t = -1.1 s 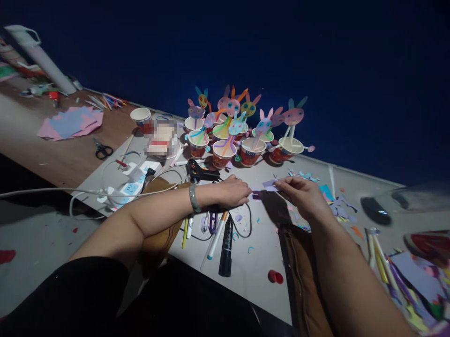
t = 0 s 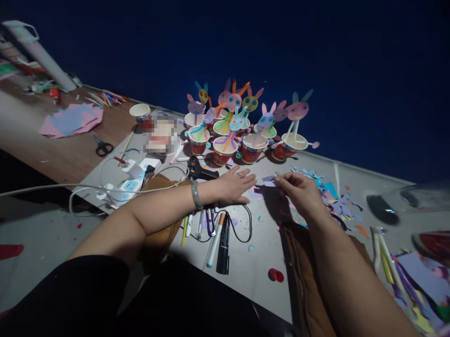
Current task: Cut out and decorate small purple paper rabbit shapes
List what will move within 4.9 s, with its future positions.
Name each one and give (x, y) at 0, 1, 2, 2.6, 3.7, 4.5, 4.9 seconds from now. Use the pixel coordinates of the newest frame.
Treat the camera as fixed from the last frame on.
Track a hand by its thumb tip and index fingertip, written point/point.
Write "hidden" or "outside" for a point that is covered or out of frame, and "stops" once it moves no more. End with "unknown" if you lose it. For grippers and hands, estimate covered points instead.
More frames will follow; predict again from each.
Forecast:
purple paper rabbit ear: (269, 178) (270, 181) (259, 188) (266, 183) (269, 180) (260, 191) (260, 191)
left hand: (248, 200)/(252, 182) (248, 214)/(254, 195) (250, 183)/(251, 182) (242, 179)/(246, 176) (249, 199)/(251, 187) (259, 199)/(261, 189) (261, 200)/(260, 194)
right hand: (271, 176)/(276, 182) (271, 175)/(277, 180) (263, 186)/(266, 190) (267, 180)/(273, 185) (272, 178)/(277, 184) (259, 195)/(263, 198) (258, 193)/(264, 186)

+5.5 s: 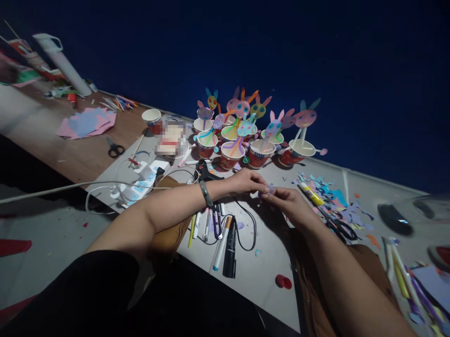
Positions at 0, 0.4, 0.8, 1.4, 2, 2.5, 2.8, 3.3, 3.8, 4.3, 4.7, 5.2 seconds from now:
yellow glue stick: (311, 194) (311, 194) (311, 194) (311, 194) (308, 191) (311, 190) (312, 190) (271, 199) (270, 200) (276, 199) (273, 200) (279, 199)
purple paper rabbit ear: (271, 190) (268, 190) (267, 190) (263, 195) (260, 197) (258, 201) stops
purple paper rabbit ear: (265, 193) (257, 192) (258, 194) (256, 195) (256, 200) hidden hidden hidden hidden hidden hidden hidden
left hand: (273, 190)/(266, 190) (270, 180)/(261, 187) (267, 189)/(263, 191) (266, 190)/(262, 191) (263, 191)/(259, 193) (261, 194)/(259, 194) stops
right hand: (260, 195)/(262, 200) (261, 194)/(263, 202) (259, 195)/(261, 203) (257, 197)/(261, 207) (300, 190)/(311, 191) unknown

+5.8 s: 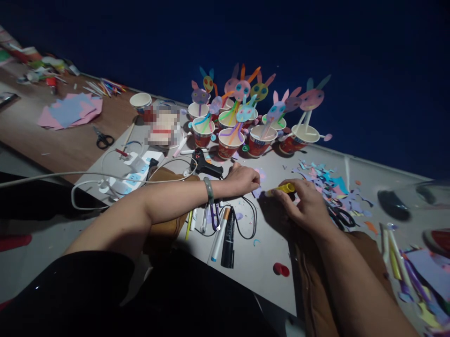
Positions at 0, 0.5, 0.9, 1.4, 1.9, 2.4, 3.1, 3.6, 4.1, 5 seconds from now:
yellow glue stick: (281, 190) (272, 193) (267, 190) (272, 190) (270, 190) (268, 190) (283, 187) (294, 185) (292, 188) (291, 191)
purple paper rabbit ear: (257, 192) (257, 194) hidden hidden hidden hidden (260, 191) (265, 184) (263, 186) (289, 171)
left hand: (256, 184)/(256, 186) (257, 184)/(257, 186) (257, 185)/(256, 186) (257, 185)/(257, 187) (257, 185)/(257, 186) (258, 185)/(257, 186) (259, 184)/(259, 185) (263, 177)/(261, 177) (261, 180)/(262, 180) (262, 189)/(260, 184)
right hand: (276, 192)/(277, 190) (268, 195)/(269, 194) (264, 194)/(264, 192) (269, 192)/(269, 189) (268, 192)/(267, 189) (265, 193)/(264, 191) unknown

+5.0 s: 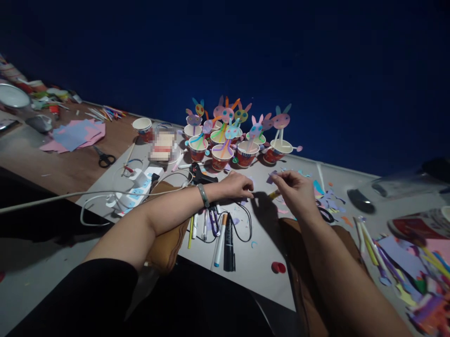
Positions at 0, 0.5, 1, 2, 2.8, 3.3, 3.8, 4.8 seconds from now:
purple paper rabbit head: (252, 182) (252, 182) (249, 184) (264, 178) (264, 177) (271, 194) (269, 194) (266, 193)
purple paper rabbit ear: (272, 177) hidden hidden (268, 182) (275, 182) (278, 181) (275, 187) (268, 183)
left hand: (253, 195)/(251, 191) (247, 184)/(244, 178) (246, 183)/(248, 180) (259, 178)/(263, 177) (269, 174)/(259, 179) (278, 194)/(265, 193) (278, 191)/(261, 193) (270, 189)/(259, 190)

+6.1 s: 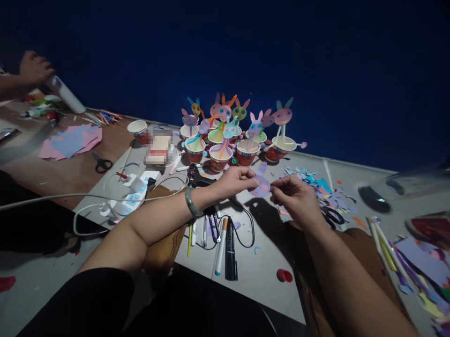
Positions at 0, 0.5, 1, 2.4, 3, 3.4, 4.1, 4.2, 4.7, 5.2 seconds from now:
purple paper rabbit head: (261, 187) (260, 193) (261, 195) (263, 192) (261, 193) (260, 194) (260, 195) stops
purple paper rabbit ear: (262, 170) (262, 176) (266, 183) (263, 177) (263, 176) (262, 176) (259, 180) stops
left hand: (268, 184)/(257, 182) (266, 190)/(254, 187) (267, 195)/(258, 192) (268, 191)/(256, 190) (269, 192)/(255, 190) (269, 190)/(256, 191) (268, 194)/(255, 196) stops
right hand: (266, 188)/(273, 187) (271, 184)/(277, 182) (267, 190)/(273, 186) (275, 182)/(281, 182) (273, 183)/(278, 183) (269, 189)/(276, 184) (264, 190)/(273, 184) (265, 189)/(272, 185) (274, 183)/(275, 186) (276, 180)/(273, 187)

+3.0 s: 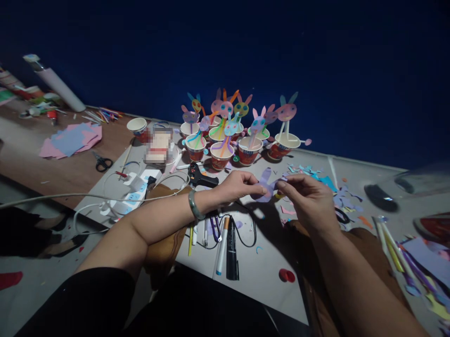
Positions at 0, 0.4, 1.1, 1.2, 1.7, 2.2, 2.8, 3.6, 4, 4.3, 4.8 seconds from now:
purple paper rabbit head: (263, 192) (262, 193) (262, 194) (262, 195) (262, 198) (261, 198) (262, 192) (261, 196) (260, 193) (260, 194) (253, 191)
purple paper rabbit ear: (266, 175) (265, 175) (262, 178) (262, 179) (264, 181) (262, 182) (260, 177) (260, 177) (258, 175) (258, 176) (250, 178)
purple paper rabbit ear: (279, 183) (277, 184) (275, 185) (275, 185) (273, 188) (272, 188) (274, 181) (273, 183) (272, 179) (271, 180) (259, 181)
left hand: (272, 191)/(257, 189) (272, 189)/(258, 190) (271, 193)/(257, 195) (271, 193)/(255, 195) (271, 194)/(258, 197) (270, 194)/(258, 197) (269, 195)/(262, 192) (269, 187)/(255, 192) (267, 183)/(255, 189) (265, 183)/(255, 189) (250, 186)/(246, 185)
right hand: (276, 182)/(281, 182) (271, 188)/(279, 183) (267, 189)/(275, 183) (267, 188)/(275, 184) (277, 181)/(278, 185) (279, 179)/(275, 185) (268, 186)/(273, 191) (265, 186)/(271, 194) (267, 184)/(272, 194) (264, 186)/(269, 194) (287, 198)/(288, 197)

